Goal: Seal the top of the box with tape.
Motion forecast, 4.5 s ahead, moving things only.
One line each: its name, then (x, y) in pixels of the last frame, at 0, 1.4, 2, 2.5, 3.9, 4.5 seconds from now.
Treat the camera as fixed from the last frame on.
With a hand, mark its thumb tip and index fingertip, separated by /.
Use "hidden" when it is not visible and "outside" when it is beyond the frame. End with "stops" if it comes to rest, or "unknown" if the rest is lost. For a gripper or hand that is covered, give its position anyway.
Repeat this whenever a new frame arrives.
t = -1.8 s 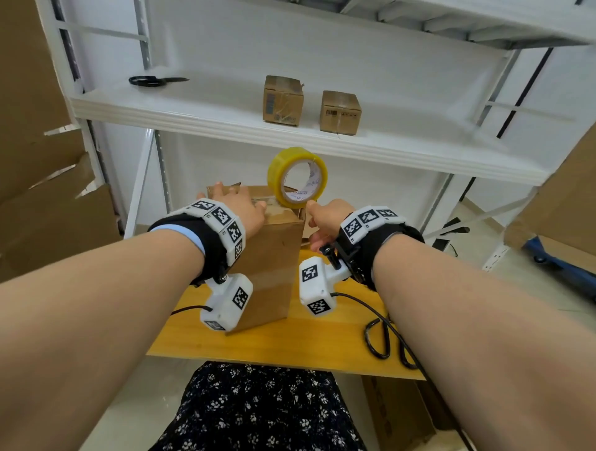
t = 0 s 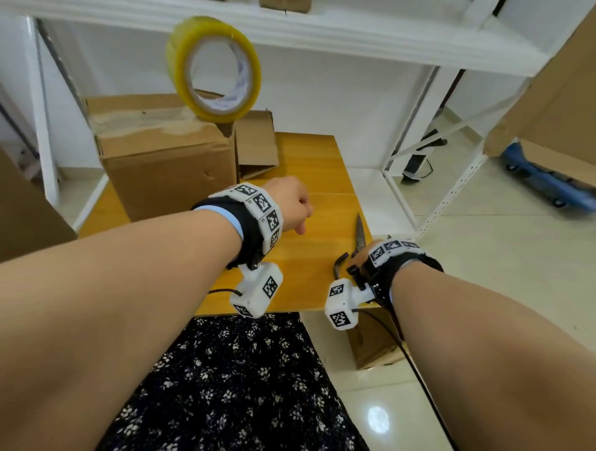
yellow packing tape roll: (214, 70) (211, 75) (211, 85) (212, 79) (212, 44) (195, 20)
large black-handled scissors: (355, 249) (234, 15) (216, 18) outside (261, 20) (297, 77)
brown cardboard box with taped seam: (166, 158) (194, 199) (206, 203) (206, 207) (217, 209) (217, 209)
left hand: (310, 203)/(306, 217) (184, 119)/(174, 106) (205, 130)/(154, 91) (201, 129)/(190, 118) (213, 90)/(228, 68) (207, 73)/(217, 51)
right hand: (355, 261)/(368, 259) (219, 69)/(242, 90) (237, 81)/(232, 82) (228, 62)/(229, 54) (261, 78)/(291, 97) (305, 139)/(324, 146)

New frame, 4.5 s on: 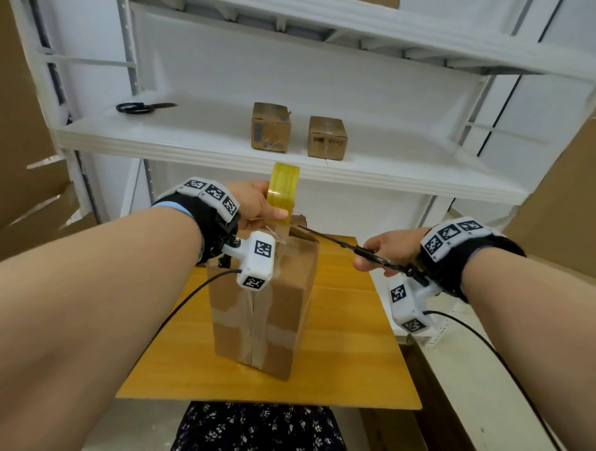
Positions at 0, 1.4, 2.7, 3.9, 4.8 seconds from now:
yellow packing tape roll: (283, 190) (290, 194) (295, 190) (374, 211) (332, 175)
large black-handled scissors: (359, 251) (332, 247) (336, 236) (365, 310) (359, 322)
left hand: (285, 218)/(293, 205) (290, 220)/(299, 206) (297, 214)/(307, 199) (381, 225)/(386, 217) (341, 168)/(337, 177)
right hand: (350, 266)/(359, 265) (317, 254)/(342, 269) (317, 255)/(349, 247) (357, 327)/(368, 327) (354, 220)/(346, 213)

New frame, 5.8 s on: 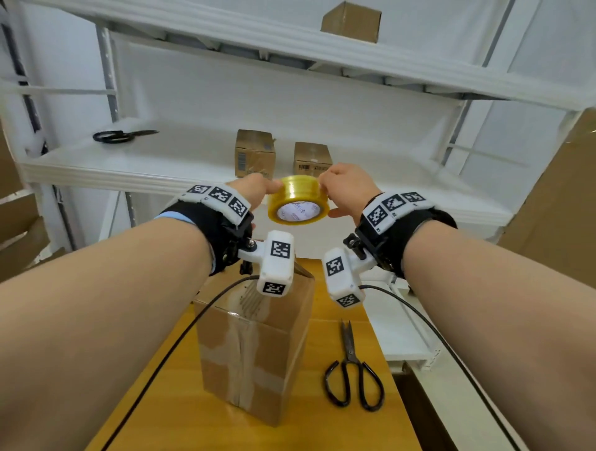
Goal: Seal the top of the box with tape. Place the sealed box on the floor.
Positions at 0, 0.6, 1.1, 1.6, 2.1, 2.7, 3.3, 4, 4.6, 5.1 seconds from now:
yellow packing tape roll: (298, 200) (282, 209) (274, 201) (281, 205) (346, 270) (334, 331) (343, 347) stops
left hand: (283, 182)/(257, 197) (303, 207)/(276, 208) (296, 213)/(275, 206) (303, 213)/(286, 206) (307, 225)/(308, 221) (260, 227)/(273, 221) (256, 306)/(241, 292) (253, 304)/(239, 291) (273, 310)/(230, 253) (251, 278)/(214, 247)
right hand: (324, 182)/(320, 190) (296, 183)/(302, 194) (290, 183)/(300, 199) (306, 184)/(313, 206) (347, 267)/(355, 272) (337, 306)/(344, 314) (255, 282)/(267, 280) (265, 266)/(276, 275) (257, 274)/(278, 288) (242, 296)/(279, 258)

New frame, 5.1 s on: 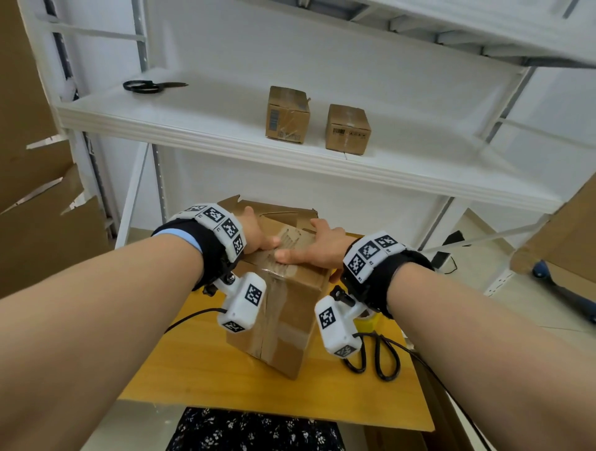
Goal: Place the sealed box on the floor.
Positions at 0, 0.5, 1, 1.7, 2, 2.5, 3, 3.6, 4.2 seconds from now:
brown cardboard box with taped seam: (278, 298) (279, 297) (276, 288) (280, 277) (279, 282) (277, 282) (278, 277) (277, 288) (275, 295)
left hand: (280, 240)/(243, 206) (276, 273)/(250, 253) (269, 249)/(248, 212) (254, 284)/(286, 233) (247, 277)/(286, 238) (247, 275)/(285, 236) (242, 272)/(281, 231) (264, 286)/(289, 239) (249, 278)/(238, 274)
right hand: (271, 257)/(308, 223) (274, 271)/(308, 230) (270, 273)/(280, 241) (273, 304)/(263, 305) (268, 332)/(255, 333) (276, 307)/(260, 313) (266, 344)/(261, 343) (329, 223)/(330, 216) (309, 242)/(336, 238)

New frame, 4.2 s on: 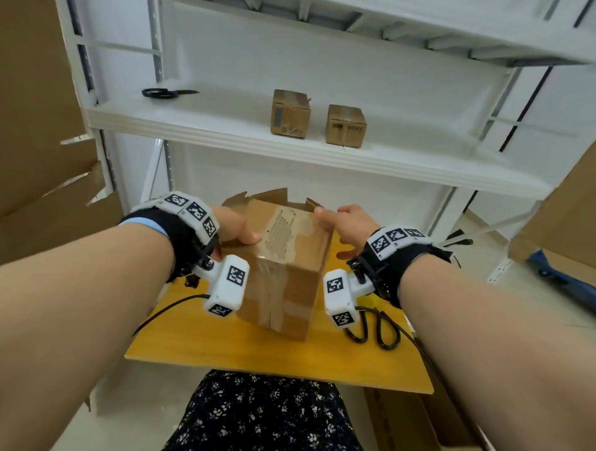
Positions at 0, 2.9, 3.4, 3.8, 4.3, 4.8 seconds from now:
brown cardboard box with taped seam: (282, 265) (263, 269) (264, 267) (270, 269) (274, 271) (275, 268)
right hand: (311, 209)/(335, 212) (282, 289)/(276, 250) (257, 281)/(274, 260) (254, 259)/(290, 261) (290, 278)/(329, 269) (306, 276)/(325, 272)

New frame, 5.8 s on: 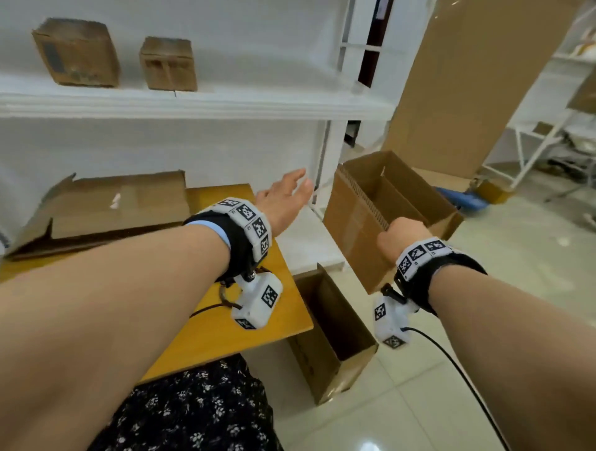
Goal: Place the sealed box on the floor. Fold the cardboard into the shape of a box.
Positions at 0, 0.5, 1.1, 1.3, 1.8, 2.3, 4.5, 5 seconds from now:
brown cardboard box with taped seam: (384, 216) (400, 281) (376, 298) (379, 363) (379, 363) (379, 363) hidden hidden
flattened cardboard with white label scrap: (107, 212) (107, 212) (107, 212) (107, 212) (107, 212) (107, 212) hidden (133, 276)
left hand: (309, 182)/(304, 173) (354, 218)/(346, 222) (343, 234)/(335, 231) (343, 238)/(335, 235) (337, 229)/(328, 226) (256, 199)/(248, 196) unknown
right hand: (389, 237)/(390, 248) (399, 308)/(402, 308) (384, 332)/(383, 327) (375, 347)/(372, 344) (365, 307)/(366, 305) (308, 248)/(305, 247) unknown

